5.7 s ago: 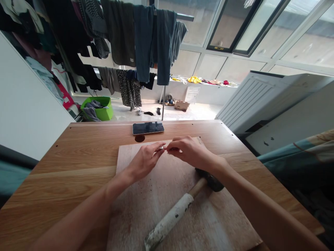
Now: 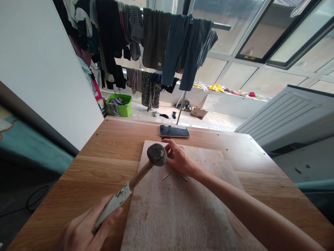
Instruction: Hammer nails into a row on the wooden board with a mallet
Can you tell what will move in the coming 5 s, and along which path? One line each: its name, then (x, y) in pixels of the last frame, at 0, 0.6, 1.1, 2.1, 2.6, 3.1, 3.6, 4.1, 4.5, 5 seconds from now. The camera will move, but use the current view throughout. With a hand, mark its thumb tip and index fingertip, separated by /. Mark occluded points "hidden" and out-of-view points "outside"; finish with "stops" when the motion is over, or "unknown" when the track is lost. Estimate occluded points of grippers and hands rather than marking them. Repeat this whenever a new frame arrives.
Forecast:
rubber mallet with white handle: hidden (144, 172) (137, 170) (137, 170) (139, 169) (152, 169) (139, 166) (140, 166) (140, 165) (144, 167)
metal nail: hidden hidden hidden hidden hidden hidden (175, 163) (178, 163) (177, 154) (176, 155)
right hand: (164, 157)/(160, 144) (167, 158)/(163, 138) (174, 162)/(163, 148) (173, 156)/(170, 157) (172, 156)/(168, 147) (174, 157)/(170, 143) (181, 166)/(174, 158) (183, 166)/(178, 163) (180, 155)/(178, 154) (180, 158)/(177, 154)

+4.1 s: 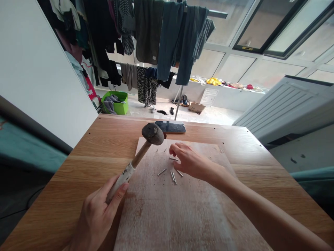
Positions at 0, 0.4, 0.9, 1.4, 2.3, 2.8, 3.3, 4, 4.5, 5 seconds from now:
rubber mallet with white handle: (134, 164) (134, 163) (137, 164) (153, 166) (143, 163) (142, 164) (145, 164) (164, 166) (147, 160) (147, 160)
metal nail: (173, 159) (172, 150) stops
metal nail: (180, 173) (180, 173) (180, 173) (180, 173) (180, 173) (180, 173) (180, 173) (180, 173) (180, 172) (186, 153)
left hand: (125, 185)/(124, 179) (125, 185)/(124, 179) (129, 187)/(127, 180) (141, 190)/(138, 180) (134, 186)/(132, 178) (133, 186)/(131, 179) (137, 185)/(135, 179) (154, 184)/(150, 176) (140, 182)/(137, 175) (138, 181)/(136, 175)
right hand: (179, 162)/(173, 159) (175, 150)/(172, 150) (175, 154)/(172, 150) (174, 153)/(173, 141) (181, 151)/(173, 151) (180, 151)/(176, 145) (182, 154)/(177, 144) (181, 154)/(179, 142) (185, 170)/(182, 174) (191, 160)/(186, 158)

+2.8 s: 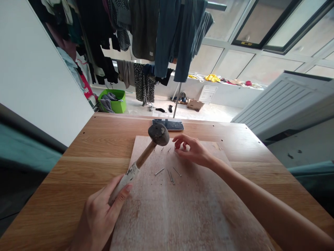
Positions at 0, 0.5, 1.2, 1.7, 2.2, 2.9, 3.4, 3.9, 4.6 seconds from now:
rubber mallet with white handle: (138, 164) (142, 164) (161, 165) (143, 160) (143, 159) (160, 162) (169, 163) (157, 160) (160, 160)
metal nail: (177, 172) (177, 172) (177, 172) (178, 171) (184, 151) stops
metal nail: (170, 175) (170, 175) (170, 175) (170, 175) (170, 175) (170, 175) (170, 175) (171, 178) (194, 152)
left hand: (128, 187)/(127, 179) (132, 187)/(131, 179) (151, 185)/(146, 176) (135, 183)/(133, 175) (134, 182)/(133, 176) (151, 183)/(148, 174) (158, 183)/(155, 172) (151, 180)/(148, 173) (152, 180)/(150, 174)
right hand: (178, 150)/(174, 143) (180, 152)/(175, 142) (179, 152)/(177, 140) (183, 170)/(180, 173) (189, 159)/(184, 156) (188, 152)/(186, 139) (188, 153)/(187, 141) (174, 184)/(173, 186) (199, 156)/(196, 156)

